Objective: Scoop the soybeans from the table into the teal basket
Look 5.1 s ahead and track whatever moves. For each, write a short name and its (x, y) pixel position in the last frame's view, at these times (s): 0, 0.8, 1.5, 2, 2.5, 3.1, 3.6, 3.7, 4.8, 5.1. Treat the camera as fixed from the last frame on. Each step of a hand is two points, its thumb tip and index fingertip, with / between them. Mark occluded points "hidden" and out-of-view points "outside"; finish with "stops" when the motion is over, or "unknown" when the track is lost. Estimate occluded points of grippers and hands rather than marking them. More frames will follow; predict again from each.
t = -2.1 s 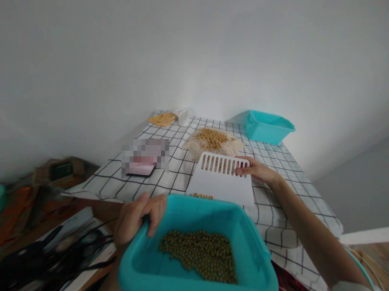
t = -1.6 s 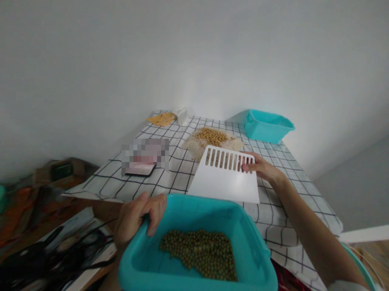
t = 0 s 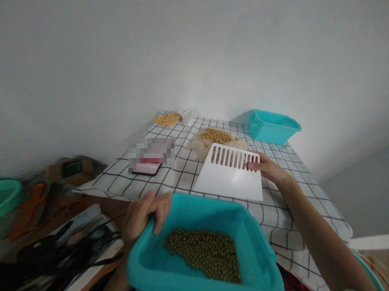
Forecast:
white slotted plastic scraper: (232, 173) (228, 166) (227, 172) (226, 172) (227, 173) (226, 177) (224, 177) (224, 177) (226, 171) (224, 173)
small batch of soybeans: hidden (216, 182) (213, 189) (211, 192) (211, 192) (209, 196) stops
right hand: (245, 168)/(241, 162) (241, 163)/(239, 157) (239, 166)/(238, 163) (239, 168)/(239, 165) (240, 167)/(239, 165) (239, 172)/(239, 169) (236, 172)/(234, 168) (236, 172)/(233, 168) (239, 166)/(236, 161) (236, 168)/(234, 163)

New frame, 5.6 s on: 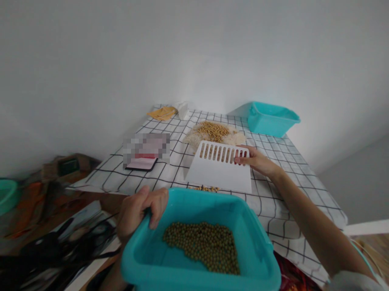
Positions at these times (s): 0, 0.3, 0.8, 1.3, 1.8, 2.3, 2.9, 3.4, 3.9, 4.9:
teal plastic basket: (200, 240) (200, 240) (200, 240) (199, 235) (199, 216) (199, 222) (204, 240) (207, 243) stops
left hand: (148, 186)/(151, 232) (148, 187)/(150, 232) (147, 187)/(150, 232) (147, 185)/(149, 231) (150, 179)/(147, 225) (157, 179)/(150, 230) (157, 182)/(153, 231) (152, 179)/(151, 226) (151, 181)/(152, 229) (148, 183)/(150, 229)
right hand: (233, 162)/(232, 158) (232, 163)/(231, 160) (230, 166)/(225, 161) (231, 165)/(229, 163) (232, 166)/(234, 166) (234, 165)/(235, 164) (232, 165)/(234, 163) (231, 165)/(231, 162) stops

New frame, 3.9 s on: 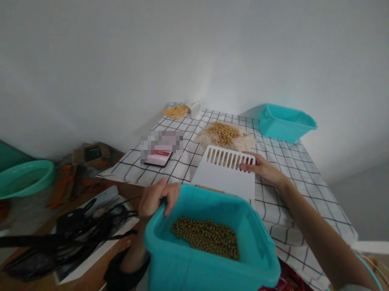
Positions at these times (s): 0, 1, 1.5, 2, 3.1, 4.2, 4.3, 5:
white slotted plastic scraper: (226, 172) (227, 171) (227, 173) (231, 167) (230, 162) (224, 173) stops
right hand: (238, 168)/(238, 166) (239, 167)/(238, 164) (240, 169)/(238, 166) (244, 164)/(242, 161) (242, 160)/(241, 157) (238, 169)/(234, 167) stops

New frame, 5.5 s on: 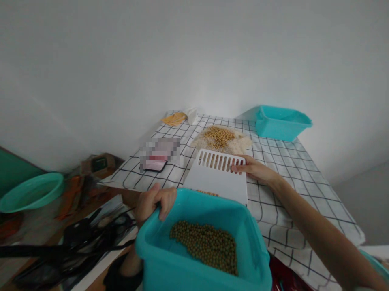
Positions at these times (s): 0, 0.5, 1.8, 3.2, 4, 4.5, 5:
teal plastic basket: (203, 242) (205, 242) (205, 240) hidden (207, 227) (207, 230) (209, 231)
white slotted plastic scraper: (218, 176) (219, 175) (236, 152) (222, 173) (244, 147) (238, 159) (234, 151)
right hand: (231, 170)/(228, 169) (233, 169)/(233, 167) (247, 150)/(244, 146) (234, 169)/(236, 167) (257, 146)/(256, 142) (252, 155)/(251, 152) (247, 149)/(247, 147)

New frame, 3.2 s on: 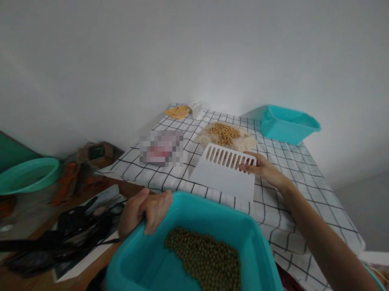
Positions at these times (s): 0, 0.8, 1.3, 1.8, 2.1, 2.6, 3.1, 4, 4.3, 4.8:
teal plastic basket: hidden (209, 226) (209, 230) (211, 231) (213, 231) (208, 228) (210, 228) (212, 230) (218, 231) (207, 232)
white slotted plastic scraper: (225, 171) (249, 146) (242, 159) (238, 150) (245, 145) (247, 146) (247, 146) (253, 143) (255, 162) (263, 165)
right hand: (238, 169)/(240, 167) (264, 147)/(263, 142) (258, 155)/(256, 153) (253, 149)/(252, 147) (263, 143)/(261, 144) (263, 142)/(264, 145) (261, 142)/(262, 146) (273, 140)/(273, 145) (272, 158)/(272, 158) (279, 165)/(279, 164)

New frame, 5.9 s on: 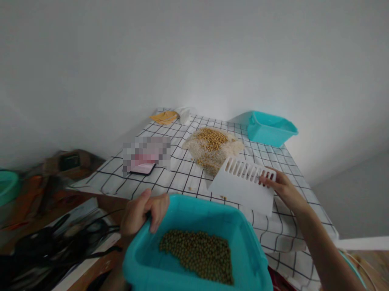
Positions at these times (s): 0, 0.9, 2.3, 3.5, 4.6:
teal plastic basket: (197, 245) (190, 244) (180, 247) (201, 238) (189, 243)
white slotted plastic scraper: (244, 185) (222, 170) (207, 178) (234, 156) (233, 158)
left hand: (149, 189)/(149, 236) (141, 190)/(141, 236) (135, 188)/(132, 234) (158, 187)/(152, 233) (145, 188)/(142, 235)
right hand: (259, 178)/(261, 182) (236, 165)/(238, 166) (221, 171)/(221, 172) (247, 151)/(247, 151) (247, 153)/(249, 154)

